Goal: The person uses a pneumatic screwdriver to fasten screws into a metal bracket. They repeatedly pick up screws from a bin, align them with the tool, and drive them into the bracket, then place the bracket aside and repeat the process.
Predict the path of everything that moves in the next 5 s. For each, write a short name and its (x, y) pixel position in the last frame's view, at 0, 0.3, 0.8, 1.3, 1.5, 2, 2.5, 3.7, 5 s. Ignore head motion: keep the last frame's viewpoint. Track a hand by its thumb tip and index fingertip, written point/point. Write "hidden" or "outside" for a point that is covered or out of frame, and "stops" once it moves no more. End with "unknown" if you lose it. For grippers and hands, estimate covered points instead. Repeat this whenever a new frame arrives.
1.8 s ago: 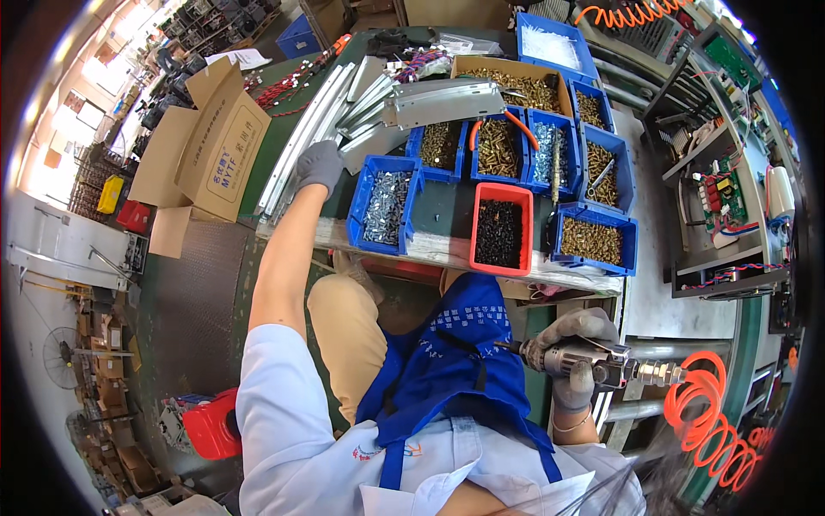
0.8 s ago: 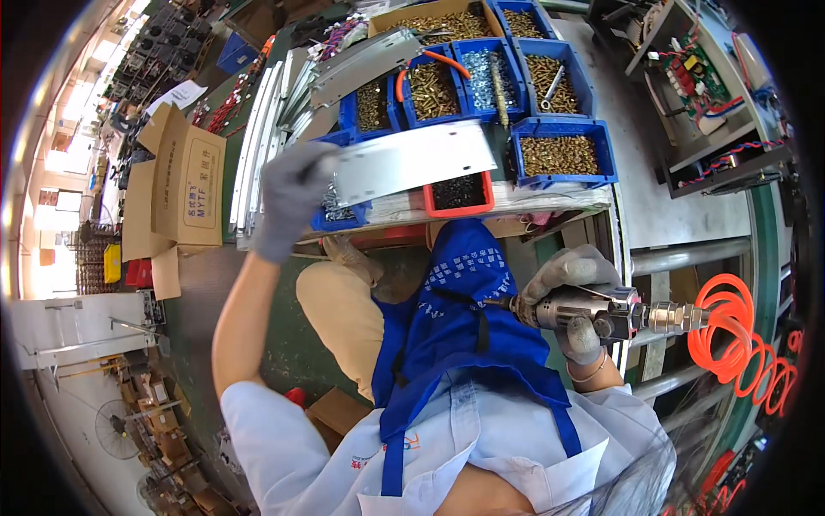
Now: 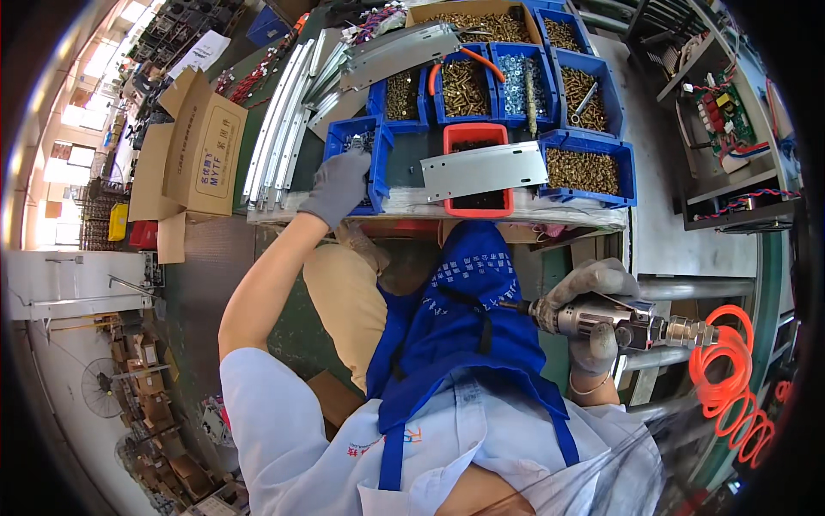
silver pneumatic screwdriver with orange coiled hose: (606, 321) (609, 324) (597, 325) (593, 323) (603, 322) (637, 283) (626, 228) (581, 75) (618, 159)
flat metal bracket with holes: (483, 170) (483, 170) (483, 170) (483, 170) (483, 170) (483, 170) (483, 170) (482, 166) (455, 178)
left hand: (367, 172)/(367, 164) (357, 153)/(359, 148) (333, 145)/(337, 138) (322, 146)/(333, 139) (323, 138)/(335, 126) (419, 153)/(435, 143) (470, 166)/(481, 185) (502, 173)/(507, 161) (464, 144)/(482, 139)
right hand: (598, 340)/(591, 276) (612, 343)/(596, 280) (599, 345)/(590, 276) (598, 347)/(587, 274) (606, 342)/(585, 275) (655, 307)/(644, 211) (656, 245)/(652, 157) (543, 67)/(545, 59) (619, 140)/(602, 86)

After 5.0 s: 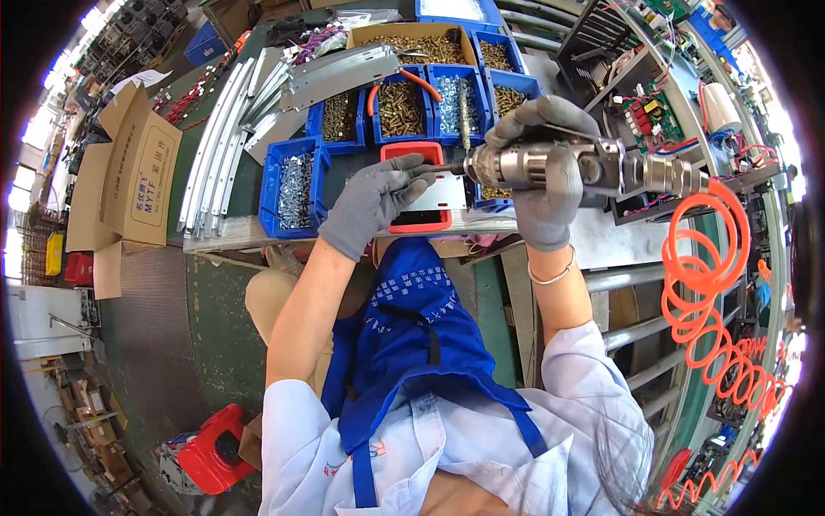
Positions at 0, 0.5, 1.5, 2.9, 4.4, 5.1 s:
silver pneumatic screwdriver with orange coiled hose: (557, 166) (559, 212) (530, 157) (556, 167) (547, 220) (493, 158)
flat metal bracket with holes: (425, 193) (425, 193) (406, 192) stops
left hand: (401, 163)/(418, 157) (388, 186)/(408, 186) (437, 195)/(441, 181) (408, 161)/(410, 154) (401, 210)/(409, 231) (379, 198)/(379, 191)
right hand: (559, 150)/(542, 104) (579, 212)/(563, 149) (518, 133)/(518, 113) (520, 147)/(522, 108) (585, 212)/(560, 151) (495, 132)/(491, 112)

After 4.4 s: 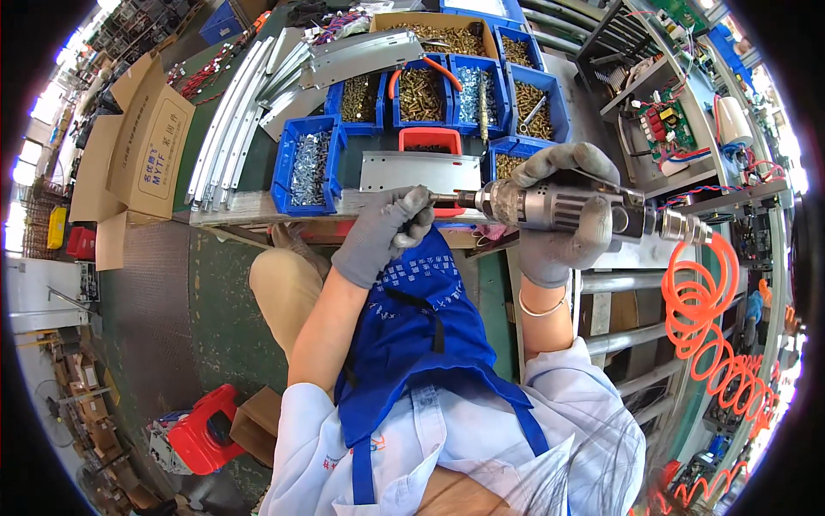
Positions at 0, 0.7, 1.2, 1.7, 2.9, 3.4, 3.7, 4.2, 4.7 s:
silver pneumatic screwdriver with orange coiled hose: (567, 209) (514, 147) (464, 126) (397, 87) (490, 221) (506, 185) (510, 174) (485, 139) (414, 123)
flat metal bracket with holes: (420, 173) (420, 173) (434, 178) (432, 177) (431, 174) (431, 174) (431, 174) (438, 183) (438, 189)
left hand: (419, 192)/(424, 214) (396, 179)/(396, 173) (401, 188)/(394, 201) (406, 188)/(399, 198) (373, 224)/(385, 220) (384, 196)/(397, 208) (397, 187)/(405, 188) (399, 153)/(384, 140) (408, 153)/(403, 146)
right hand: (605, 203)/(583, 143) (519, 122)/(515, 103) (454, 98)/(447, 81) (361, 91)/(362, 87) (504, 222)/(479, 157) (540, 159)/(523, 119) (543, 148)/(528, 114) (483, 110)/(476, 94) (369, 129)/(371, 110)

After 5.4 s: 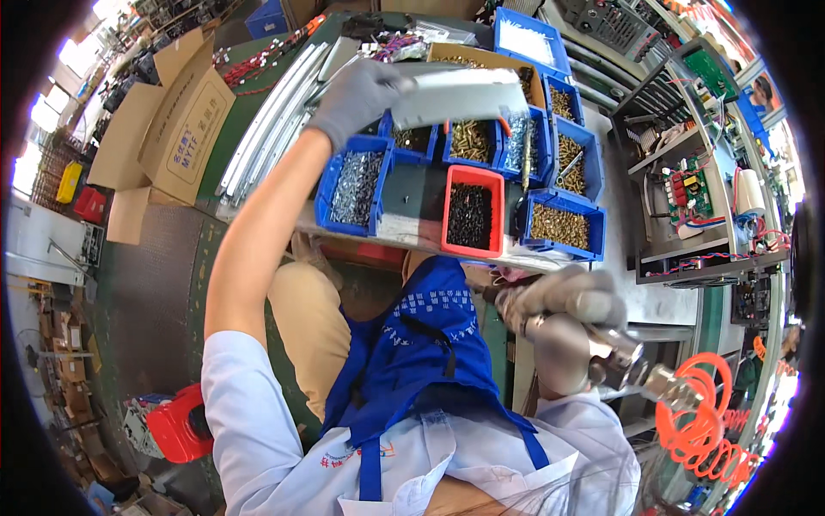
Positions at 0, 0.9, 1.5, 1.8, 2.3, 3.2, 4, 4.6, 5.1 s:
silver pneumatic screwdriver with orange coiled hose: (586, 344) (572, 315) (585, 336) (596, 355) (613, 315) (616, 268) (592, 205) (586, 163) (610, 214)
flat metal bracket with holes: (458, 98) (420, 79) stops
flat metal bracket with holes: hidden (338, 126) (347, 135) (473, 221) (489, 218) (489, 218) (474, 217) stops
left hand: (411, 89)/(400, 87) (312, 135)/(302, 133) (283, 150)/(284, 145) (416, 199)/(415, 194) (445, 204)/(458, 199) (483, 237)/(482, 229) (503, 234)/(499, 220) (503, 235)/(496, 226) (491, 216)/(499, 203)
right hand: (563, 356)/(574, 295) (579, 324)/(573, 279) (594, 350)/(580, 297) (599, 372)/(589, 315) (639, 338)/(643, 277) (641, 268)/(635, 219) (588, 179)/(585, 164) (558, 153)/(558, 147) (603, 188)/(607, 163)

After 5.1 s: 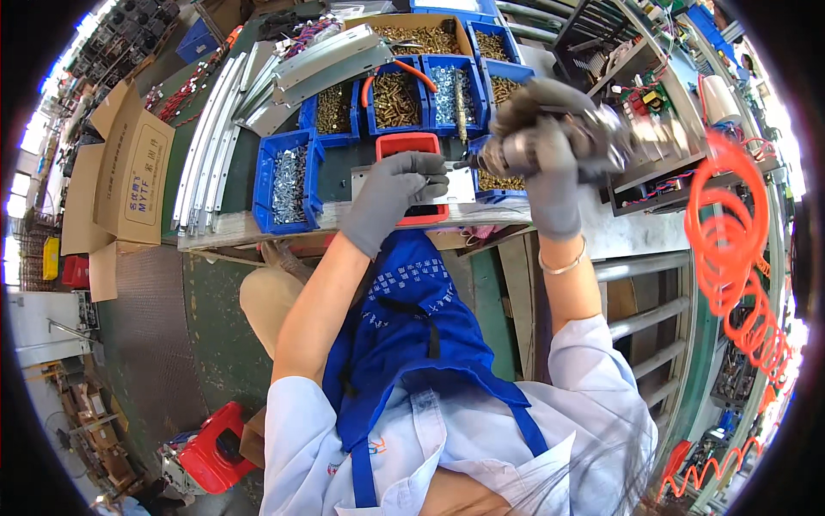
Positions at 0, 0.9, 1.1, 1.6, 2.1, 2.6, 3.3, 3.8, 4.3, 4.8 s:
silver pneumatic screwdriver with orange coiled hose: (548, 147) (567, 206) (570, 204) (567, 194) (539, 151) (534, 140) (554, 193) (538, 208) (536, 200) (532, 176)
left hand: (431, 178)/(439, 163) (423, 180)/(439, 172) (422, 181)/(437, 177) (425, 169)/(443, 175) (444, 188)/(445, 175) (446, 189)/(447, 176) (413, 190)/(426, 172) (399, 190)/(413, 184) (400, 194)/(415, 196) (424, 183)/(424, 175)
right hand: (531, 120)/(531, 90) (598, 209)/(588, 147) (602, 204)/(590, 144) (603, 183)/(593, 138) (523, 131)/(524, 106) (500, 131)/(504, 118) (583, 177)/(568, 126) (567, 204)/(549, 141) (569, 186)/(553, 131) (554, 152)/(545, 119)

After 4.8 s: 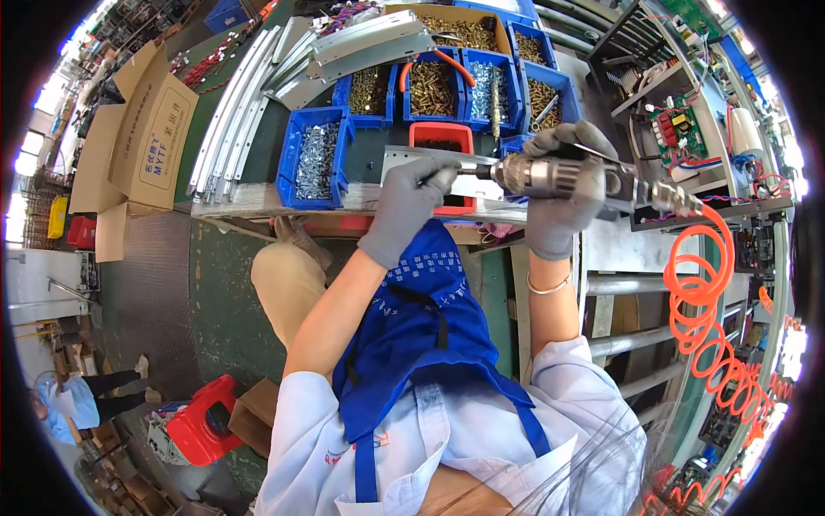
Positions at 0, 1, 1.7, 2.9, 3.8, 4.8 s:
silver pneumatic screwdriver with orange coiled hose: (567, 179) (447, 98) (422, 87) (529, 241) (464, 141) (510, 174)
left hand: (454, 173)/(454, 166) (409, 188)/(408, 184) (402, 198)/(406, 189) (396, 220)/(411, 216) (420, 162)/(406, 166) (406, 150)/(399, 151)
right hand: (590, 159)/(585, 126) (410, 91)/(412, 75) (372, 98)/(375, 77) (567, 242)/(559, 178) (437, 124)/(433, 100) (441, 171)/(433, 124)

